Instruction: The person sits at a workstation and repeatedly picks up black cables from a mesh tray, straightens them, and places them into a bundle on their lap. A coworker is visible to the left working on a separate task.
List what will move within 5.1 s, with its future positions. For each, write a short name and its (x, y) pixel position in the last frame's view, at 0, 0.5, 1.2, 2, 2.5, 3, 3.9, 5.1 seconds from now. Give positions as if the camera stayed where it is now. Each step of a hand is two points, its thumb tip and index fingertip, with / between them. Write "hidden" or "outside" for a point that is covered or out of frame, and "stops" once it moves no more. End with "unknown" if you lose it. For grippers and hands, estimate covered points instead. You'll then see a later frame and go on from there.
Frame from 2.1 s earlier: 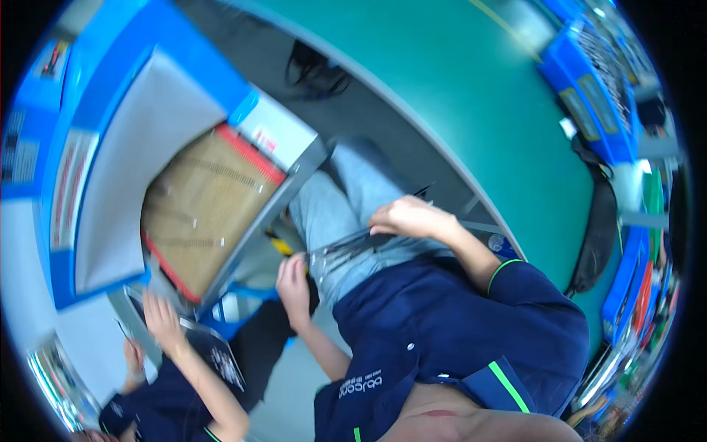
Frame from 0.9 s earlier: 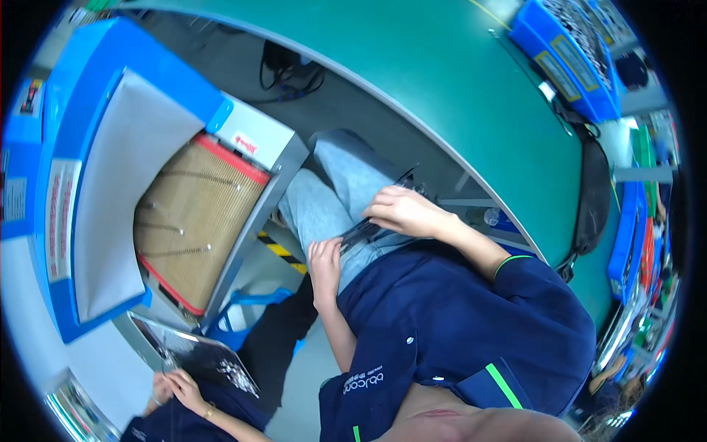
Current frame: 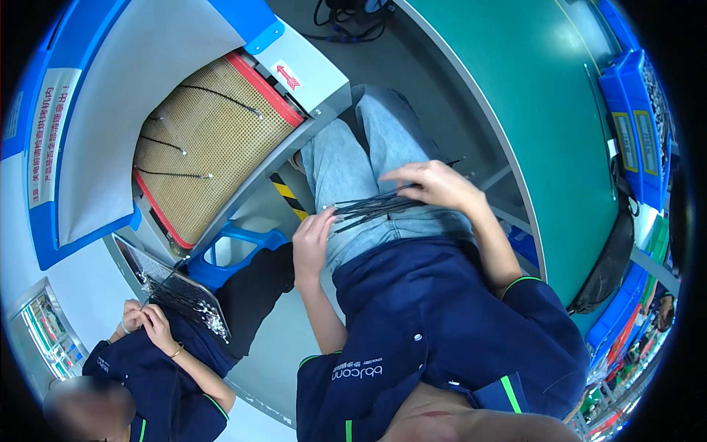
black cable with white connectors: hidden (392, 181) (362, 182) (359, 175) (342, 191) (354, 175) (344, 165) (341, 159)
left hand: (332, 220)/(331, 211) (323, 198)/(314, 189) (360, 201)/(350, 191) (310, 225)/(304, 218) (339, 206)/(332, 197) (287, 255)/(285, 252) (345, 174)/(352, 191) (361, 194)/(334, 166)
right hand: (403, 194)/(384, 177) (370, 186)/(370, 179) (346, 183)/(362, 202) (339, 172)/(362, 194) (330, 194)/(349, 205) (334, 170)/(362, 196) (345, 171)/(365, 184) (334, 163)/(353, 173)

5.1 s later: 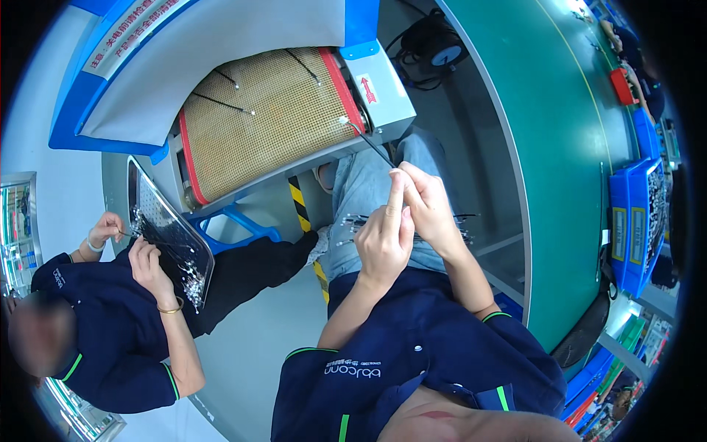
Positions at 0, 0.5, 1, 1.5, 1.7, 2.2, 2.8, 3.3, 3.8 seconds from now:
black cable with white connectors: (398, 172) (403, 170) (407, 181) (419, 204) (422, 206) (447, 206) (429, 219) (429, 221) (424, 216)
left hand: (403, 208)/(393, 175) (398, 207)/(388, 175) (366, 205)/(355, 181) (364, 221)/(371, 202) (376, 217)/(381, 203) (391, 222)/(390, 215) (395, 229)/(391, 223) stops
right hand: (393, 173)/(401, 188) (394, 170)/(400, 189) (395, 181)/(408, 194) (421, 213)/(418, 202) (425, 214)/(418, 204) (415, 223)/(407, 212) (407, 225)/(407, 217) stops

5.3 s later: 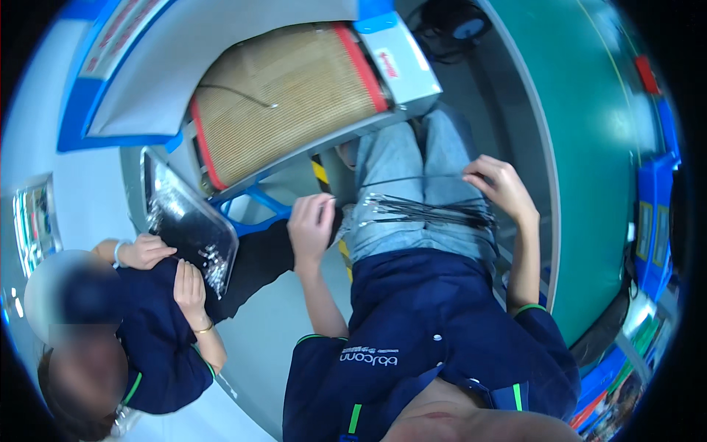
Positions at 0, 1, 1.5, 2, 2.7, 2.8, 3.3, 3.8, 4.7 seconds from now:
black cable with white connectors: (409, 178) (409, 185) (406, 194) (406, 201) (386, 205) (381, 207) (376, 204) (325, 101) (324, 57)
left hand: (330, 201)/(327, 200) (313, 210)/(309, 208) (300, 219)/(297, 218) (295, 228)/(293, 228) (306, 224)/(301, 224) (305, 224)/(301, 224) (307, 217)/(302, 215) (264, 93)/(262, 90) (333, 159)/(329, 148)
right hand: (466, 179)/(467, 173) (462, 186)/(461, 175) (466, 187)/(466, 179) (476, 192)/(472, 180) (472, 184)/(475, 179) (470, 187)/(474, 181) (469, 186)/(475, 184) (403, 134)/(410, 128) (433, 185)/(435, 179)

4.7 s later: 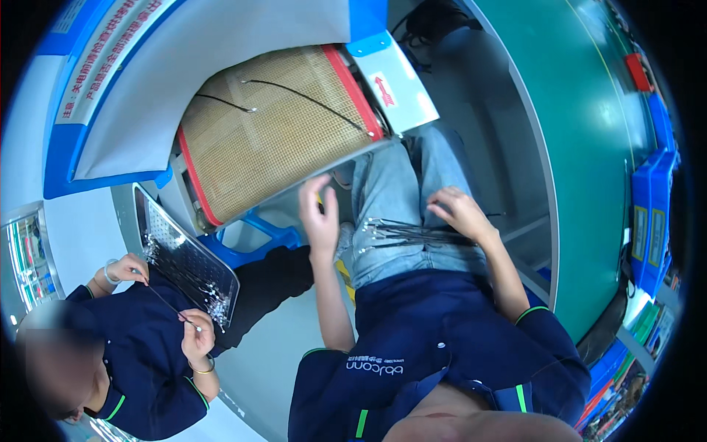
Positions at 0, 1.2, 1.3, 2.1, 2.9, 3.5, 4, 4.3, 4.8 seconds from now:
black cable with white connectors: hidden (453, 222) (457, 222) (461, 227) (465, 228) (456, 225) (448, 223) (449, 226) (437, 218)
left hand: (330, 190)/(326, 179) (398, 235)/(400, 227) (398, 236)/(400, 228) (408, 233)/(410, 230) (413, 243)/(412, 237) (407, 239)/(410, 234) (395, 240)/(397, 236) (395, 239)/(397, 236) (378, 235)/(379, 232)
right hand: (431, 209)/(433, 202) (425, 237)/(422, 229) (426, 237)/(422, 230) (443, 234)/(436, 228) (427, 243)/(427, 235) (423, 241)/(423, 233) (418, 226)/(422, 220) (415, 230)/(419, 225) (427, 229)/(423, 217)

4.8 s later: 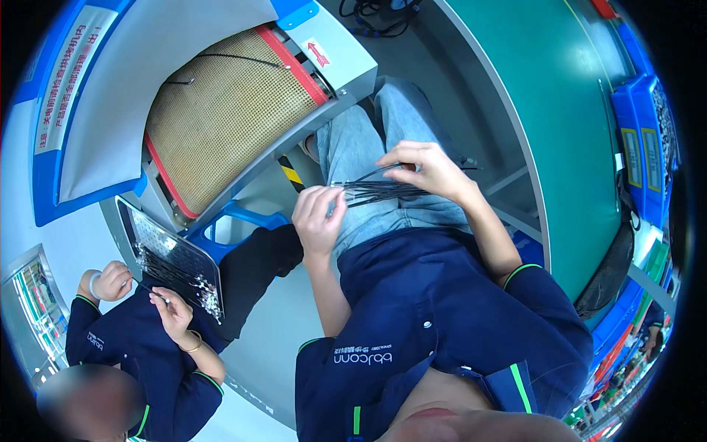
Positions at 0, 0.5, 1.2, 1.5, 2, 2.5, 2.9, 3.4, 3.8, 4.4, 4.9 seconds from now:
black cable with white connectors: (398, 166) (398, 170) (366, 172) (367, 181) (367, 190) (270, 116) (233, 92) (235, 75) stops
left hand: (341, 195)/(339, 190) (329, 199)/(326, 195) (281, 218)/(277, 216) (283, 220)/(278, 220) (279, 223)/(274, 224) (209, 137)/(206, 135) (196, 105)/(191, 102) (324, 165)/(323, 156) (294, 192)/(272, 184) (358, 199)/(355, 186) (346, 200)/(346, 187)
right hand: (387, 178)/(381, 167) (385, 176)/(383, 169) (421, 154)/(423, 147) (426, 165)/(429, 158) (431, 170)/(431, 165) (355, 125)/(357, 117) (309, 106)/(310, 95) (397, 171)/(395, 163) (408, 189)/(409, 180) (404, 202)/(410, 190) (406, 190)/(410, 183)

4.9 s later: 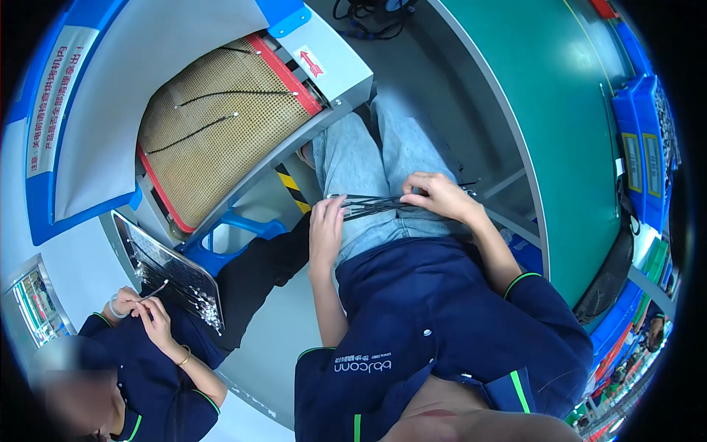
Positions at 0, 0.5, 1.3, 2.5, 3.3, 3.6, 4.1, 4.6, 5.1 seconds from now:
black cable with white connectors: hidden (420, 184) (412, 182) (415, 180) (412, 178) (398, 187) (358, 188) (341, 195) (341, 200)
left hand: (343, 210)/(343, 198) (361, 208)/(361, 200) (360, 206)/(356, 202) (354, 211)/(351, 206) (352, 208)/(349, 203) (330, 212)/(327, 208) (285, 230)/(281, 228) (270, 239)/(266, 238) (272, 247)/(269, 246)
right hand: (404, 201)/(408, 194) (382, 202)/(380, 196) (370, 203)/(371, 197) (374, 203)/(374, 197) (371, 200)/(370, 193) (384, 196)/(388, 189) (412, 180)/(406, 174) (407, 174)/(405, 165) (414, 180)/(406, 172)

